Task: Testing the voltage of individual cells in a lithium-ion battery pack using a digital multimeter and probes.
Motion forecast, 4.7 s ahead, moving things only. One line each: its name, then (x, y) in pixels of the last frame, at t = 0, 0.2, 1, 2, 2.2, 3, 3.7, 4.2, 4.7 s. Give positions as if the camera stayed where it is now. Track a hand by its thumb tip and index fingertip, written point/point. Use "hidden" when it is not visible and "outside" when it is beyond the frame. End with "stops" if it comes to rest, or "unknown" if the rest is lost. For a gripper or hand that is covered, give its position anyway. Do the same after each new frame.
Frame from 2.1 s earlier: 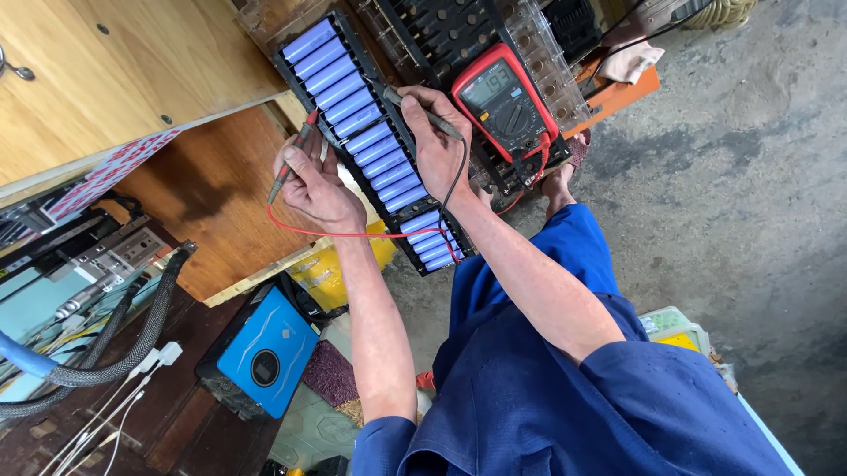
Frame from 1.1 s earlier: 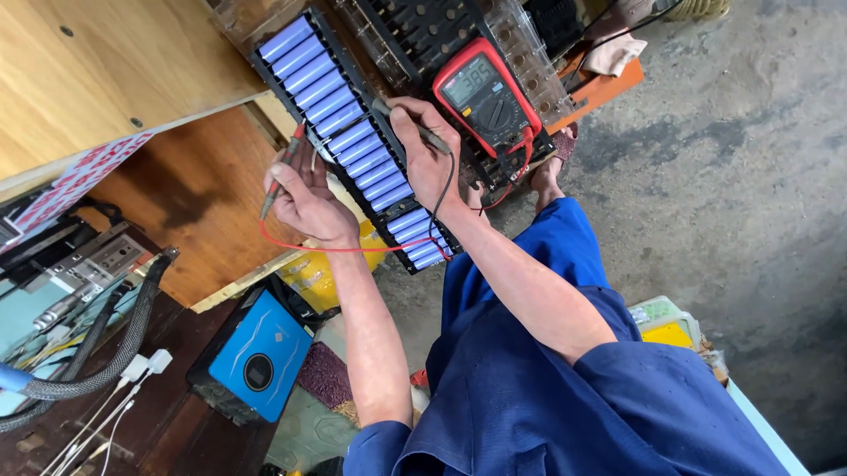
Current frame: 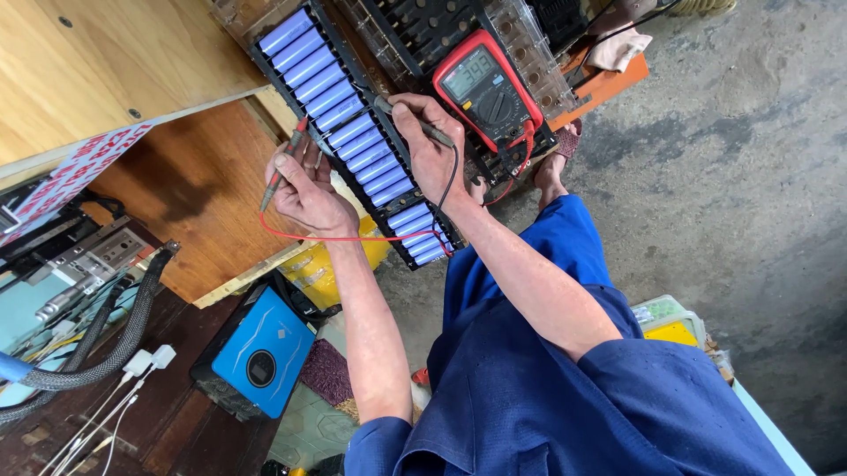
red test probe: (283, 163) (283, 163) (283, 164) (286, 160) (285, 163) (294, 178) (292, 176) (292, 177) (308, 194)
black test probe: (416, 122) (416, 121) (416, 120) (420, 122) (418, 122) (428, 135) (428, 137) (431, 136) (438, 148)
left hand: (281, 159)/(289, 148) (281, 156)/(290, 147) (282, 158)/(293, 149) (284, 153)/(294, 147) (283, 152)/(295, 145) (291, 168)/(300, 160) (289, 166)/(300, 160) (290, 165)/(300, 159) (306, 189)/(316, 179)
right hand: (398, 104)/(389, 100) (398, 105)/(390, 98) (398, 103)/(392, 98) (386, 104)/(391, 97) (381, 103)/(389, 97) (397, 120)/(402, 115) (398, 120)/(402, 113) (397, 116)/(400, 112) (407, 132)/(412, 130)

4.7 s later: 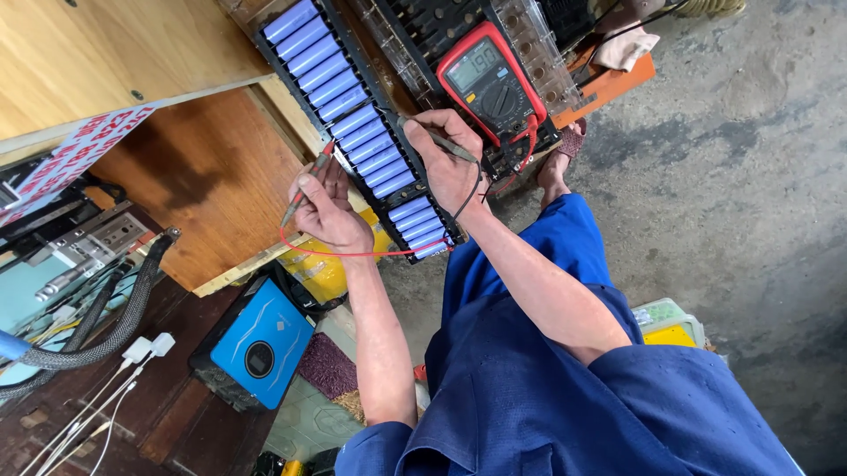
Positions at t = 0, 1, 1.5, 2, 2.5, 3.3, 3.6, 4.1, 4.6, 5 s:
red test probe: (307, 182) (309, 181) (307, 179) (310, 187) (315, 195) (315, 192) (313, 192) (321, 202) stops
black test probe: (438, 140) (442, 143) (441, 141) (447, 148) (449, 156) (453, 157) (451, 155) (460, 166) stops
left hand: (305, 178)/(315, 169) (307, 178)/(317, 169) (304, 171)/(316, 165) (304, 183)/(316, 172) (313, 186)/(323, 177) (313, 184)/(322, 177) (312, 181)/(321, 175) (322, 197)/(329, 187) stops
right hand: (408, 123)/(412, 120) (411, 122)/(415, 119) (408, 122)/(411, 120) (419, 129)/(421, 126) (422, 140)/(425, 136) (420, 137)/(421, 135) (421, 141)/(422, 136) (431, 152)/(433, 150) stops

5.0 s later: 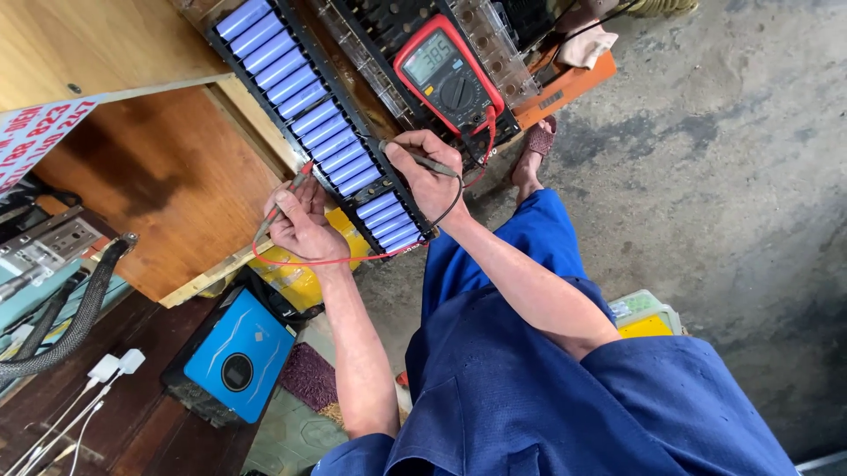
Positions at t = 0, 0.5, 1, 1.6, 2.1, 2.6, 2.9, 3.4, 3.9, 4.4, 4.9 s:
red test probe: (283, 201) (284, 205) (295, 215) (294, 214) (294, 214) (301, 224) (303, 223) (301, 223) (303, 224) (305, 229) (310, 232)
black test probe: (418, 159) (419, 160) (424, 170) (426, 170) (426, 172) (432, 177) (433, 181) (434, 181) (434, 181) (439, 186) (442, 191)
left hand: (281, 193)/(289, 185) (284, 198)/(294, 189) (294, 208)/(302, 197) (294, 207)/(303, 198) (293, 205)/(302, 198) (301, 217)/(309, 207) (301, 217)/(309, 208) (302, 217)/(311, 210) (304, 220)/(311, 210) (306, 225)/(316, 214) (310, 229)/(318, 220)
right hand: (389, 141)/(391, 139) (392, 147)/(393, 143) (396, 155)/(397, 153) (396, 157)/(399, 154) (396, 156)/(396, 155) (404, 162)/(404, 161) (405, 168)/(406, 166) (404, 168)/(406, 167) (404, 168)/(405, 166) (412, 173)/(413, 172) (415, 179)/(415, 180)

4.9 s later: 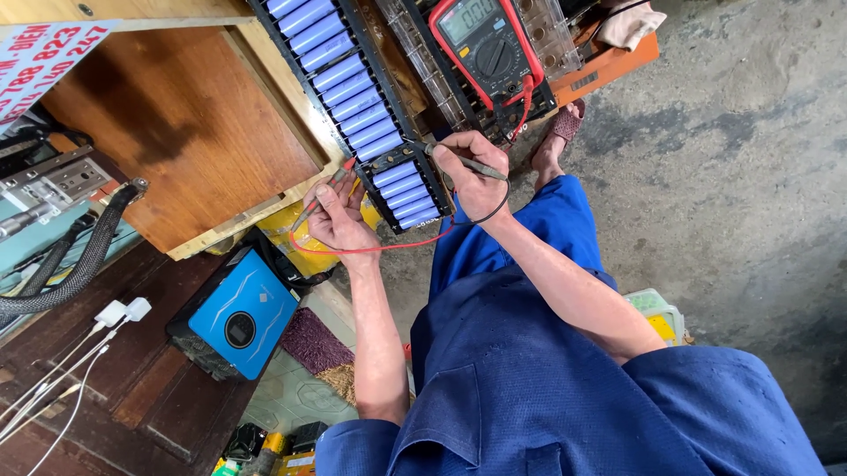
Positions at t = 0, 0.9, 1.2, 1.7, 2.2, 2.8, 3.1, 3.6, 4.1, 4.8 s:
battery pack of blue cells on wooden board: (347, 90) (347, 90) (347, 90) (333, 70) (333, 81) stops
red test probe: (323, 193) (324, 195) (324, 196) (299, 163) (299, 163) (323, 193) (324, 191) (322, 190) (319, 192) (332, 204)
black test probe: (466, 161) (467, 164) (468, 163) (442, 124) (443, 122) (460, 154) (460, 154) (460, 152) (460, 151) (466, 167)
left hand: (324, 189)/(332, 181) (328, 191)/(336, 185) (327, 191)/(336, 186) (299, 152)/(309, 144) (299, 159)/(309, 147) (324, 189)/(331, 178) (325, 187)/(331, 179) (322, 183)/(333, 175) (323, 183)/(331, 175) (332, 200)/(338, 191)
right hand: (438, 146)/(438, 146) (438, 148)/(440, 147) (437, 149)/(437, 150) (412, 100)/(412, 103) (413, 107)/(413, 107) (433, 140)/(429, 132) (433, 137)/(428, 131) (431, 139)/(428, 132) (429, 139)/(426, 132) (438, 153)/(433, 147)

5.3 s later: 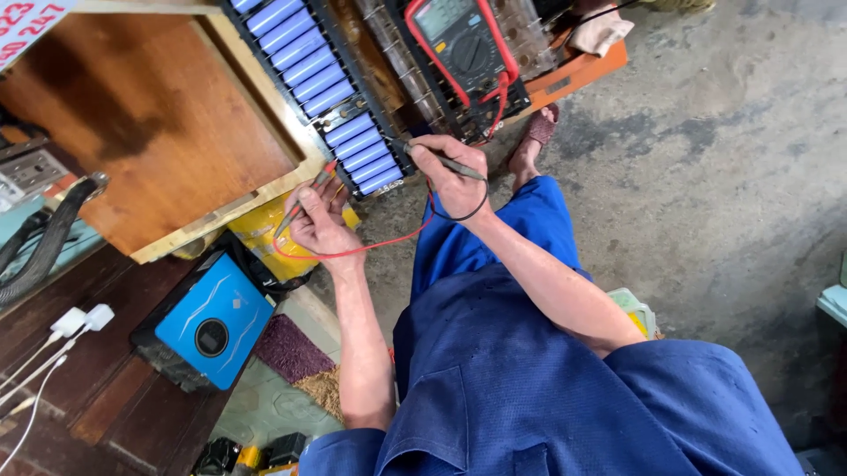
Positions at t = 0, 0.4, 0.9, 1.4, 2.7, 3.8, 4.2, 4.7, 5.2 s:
red test probe: (304, 198) (305, 196) (306, 198) (315, 208) (318, 214) (319, 217) (326, 224) stops
black test probe: (446, 161) (447, 160) (447, 161) (452, 171) (456, 176) (458, 179) (464, 188) stops
left hand: (306, 191)/(314, 185) (305, 192)/(314, 184) (306, 193)/(311, 184) (313, 203)/(320, 195) (316, 211)/(323, 204) (320, 210)/(328, 206) (324, 221)/(332, 215) stops
right hand: (415, 146)/(410, 140) (416, 144)/(411, 139) (415, 149)/(412, 142) (424, 157)/(419, 151) (425, 161)/(422, 157) (428, 166)/(424, 162) (433, 172)/(430, 170) stops

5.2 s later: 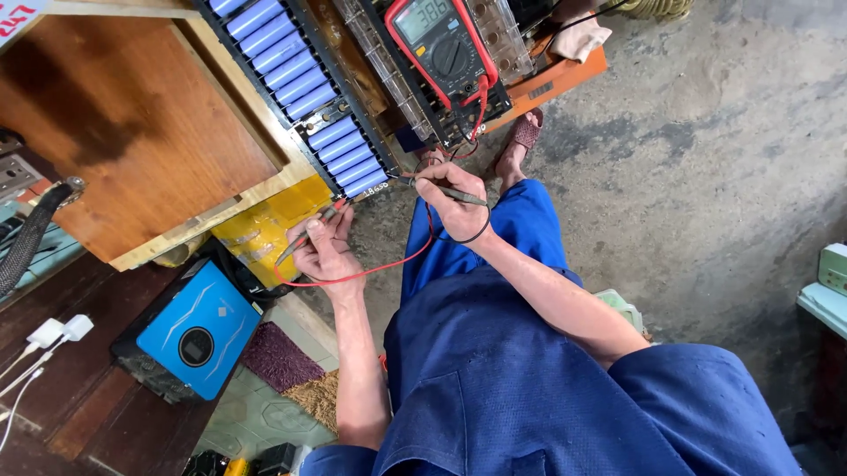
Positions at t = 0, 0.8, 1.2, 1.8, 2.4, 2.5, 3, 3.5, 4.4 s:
battery pack of blue cells on wooden board: (291, 71) (291, 71) (291, 71) (291, 71) (291, 71) (291, 71) (307, 40) (642, 293) hidden
red digital multimeter: (442, 45) (442, 45) (442, 45) (442, 45) (440, 32) (437, 32) (575, 158) (845, 292) outside
red test probe: (310, 231) (383, 254) (513, 136) (510, 83) (472, 80) (467, 73) (605, 178) hidden hidden
black test probe: (449, 192) (460, 211) (531, 156) (513, 96) (468, 96) (461, 90) (606, 195) hidden hidden
left hand: (313, 223)/(321, 220) (398, 249)/(398, 239) (388, 147)/(389, 132) (451, 45)/(444, 72) (386, 99)/(347, 95) (367, 76)/(275, 85) (346, 75)/(230, 75) (514, 290)/(449, 258) outside
right hand: (420, 178)/(416, 177) (435, 194)/(413, 194) (485, 147)/(500, 94) (496, 89)/(523, 24) (414, 82)/outside (413, 71)/outside (537, 200)/(604, 129) (817, 307)/(817, 282) outside

